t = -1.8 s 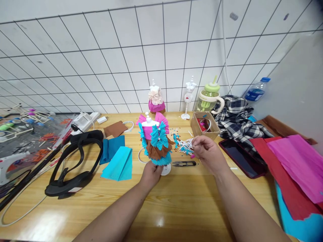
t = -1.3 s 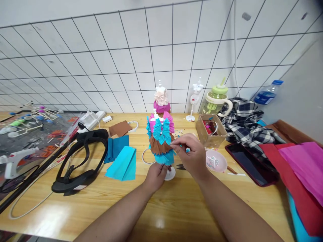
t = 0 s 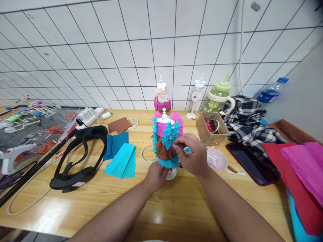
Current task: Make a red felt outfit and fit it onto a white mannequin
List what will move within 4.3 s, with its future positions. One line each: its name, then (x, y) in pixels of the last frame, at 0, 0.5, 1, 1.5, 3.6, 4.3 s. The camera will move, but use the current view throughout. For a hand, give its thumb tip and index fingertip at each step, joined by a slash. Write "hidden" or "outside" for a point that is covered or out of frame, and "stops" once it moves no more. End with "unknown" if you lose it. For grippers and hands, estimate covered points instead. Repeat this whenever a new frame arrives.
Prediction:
white mannequin in pink, brown and turquoise dress: (167, 141) (162, 138) (174, 141) hidden (168, 145) (168, 145)
right hand: (176, 145)/(174, 147) (177, 144)/(171, 140) (221, 149)/(217, 149) (218, 159)/(219, 160) (211, 163)/(209, 164) (220, 162)/(219, 163)

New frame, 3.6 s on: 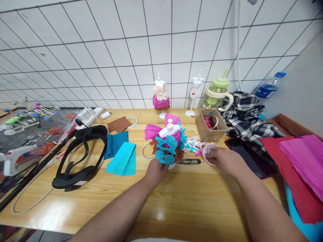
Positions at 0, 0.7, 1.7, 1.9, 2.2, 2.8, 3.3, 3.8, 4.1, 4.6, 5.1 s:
white mannequin in pink, brown and turquoise dress: (168, 143) (168, 142) (169, 142) (169, 142) (169, 142) (170, 140) (171, 136) (173, 135) (173, 135) (182, 142) (180, 143)
left hand: (170, 161)/(173, 155) (168, 160)/(172, 153) (167, 160)/(171, 156) (167, 160)/(171, 155) (167, 160)/(171, 152) (168, 159)/(171, 149) (167, 154)/(170, 149) (168, 154)/(171, 148) (171, 156)/(175, 149) (171, 167)/(168, 175) (172, 168)/(173, 170)
right hand: (210, 159)/(209, 160) (219, 158)/(218, 159) (214, 156)/(212, 156) (217, 155)/(213, 155) (223, 154)/(221, 154) (221, 147)/(219, 147) (221, 152)/(219, 154) (219, 152)/(219, 154) (219, 151)/(215, 144) (217, 128)/(215, 116) (223, 126)/(225, 126)

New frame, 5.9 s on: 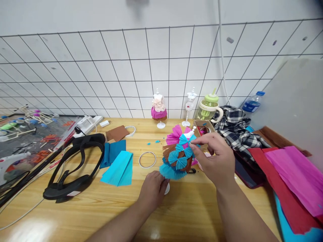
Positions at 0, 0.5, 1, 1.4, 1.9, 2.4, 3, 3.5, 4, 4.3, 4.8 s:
white mannequin in pink, brown and turquoise dress: (179, 155) (179, 154) (180, 154) (179, 153) (179, 154) (178, 152) (162, 141) (167, 137) stops
thin white tape roll: (147, 159) (147, 159) (147, 159) (147, 159) (147, 159) (147, 159) (147, 159) (147, 159) (150, 157) (153, 166) (168, 176)
left hand: (168, 179)/(171, 180) (168, 179)/(170, 179) (166, 178)/(168, 180) (166, 177)/(167, 180) (166, 177)/(168, 179) (165, 175)/(167, 175) (166, 163)/(164, 169) (166, 154)/(166, 152) (158, 164)/(154, 160) (154, 173)/(152, 176) (166, 186)/(168, 182)
right hand: (192, 144)/(192, 145) (192, 143)/(191, 143) (193, 144)/(192, 143) (193, 144)/(192, 144) (193, 144)/(193, 142) (209, 140)/(210, 128) (222, 166)/(218, 166) (216, 168)/(212, 163) (218, 164)/(217, 162) (212, 159)/(215, 164) (175, 170)/(170, 166)

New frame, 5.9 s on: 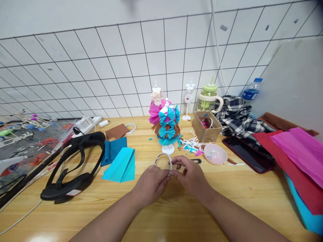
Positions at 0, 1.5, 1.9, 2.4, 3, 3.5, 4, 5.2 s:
thin white tape roll: (163, 165) (156, 158) (149, 155) (147, 157) stops
left hand: (168, 177)/(169, 180) (152, 158)/(150, 170) (158, 161)/(160, 160) (169, 175)/(169, 178) (167, 172)/(174, 170) (167, 173)/(169, 175) (163, 171)/(166, 176) (165, 173)/(166, 177)
right hand: (171, 171)/(171, 164) (176, 171)/(172, 175) (176, 168)/(176, 171) (174, 171)/(174, 173) (174, 168)/(172, 169) (173, 174)/(171, 175) (169, 174)/(166, 173) (170, 174)/(167, 174)

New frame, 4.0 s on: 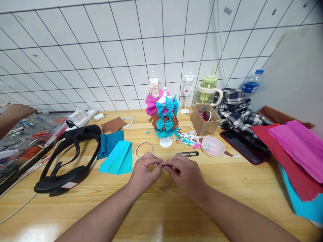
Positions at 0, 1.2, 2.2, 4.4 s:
right hand: (167, 167)/(163, 166) (168, 166)/(164, 167) (168, 167)/(167, 168) (206, 142)/(206, 142)

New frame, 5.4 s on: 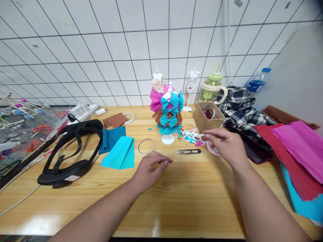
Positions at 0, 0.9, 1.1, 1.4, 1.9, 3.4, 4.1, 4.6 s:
tiny white bead: (202, 135) (172, 166) (172, 165) (171, 164) (173, 164) (169, 162) (169, 161) (169, 159)
right hand: (205, 137)/(202, 135) (174, 165)/(169, 158) (174, 165)/(171, 165) (174, 167)/(172, 167) (174, 164)/(174, 164) (170, 162)/(169, 162) (170, 162)/(169, 163) (169, 159)/(170, 161)

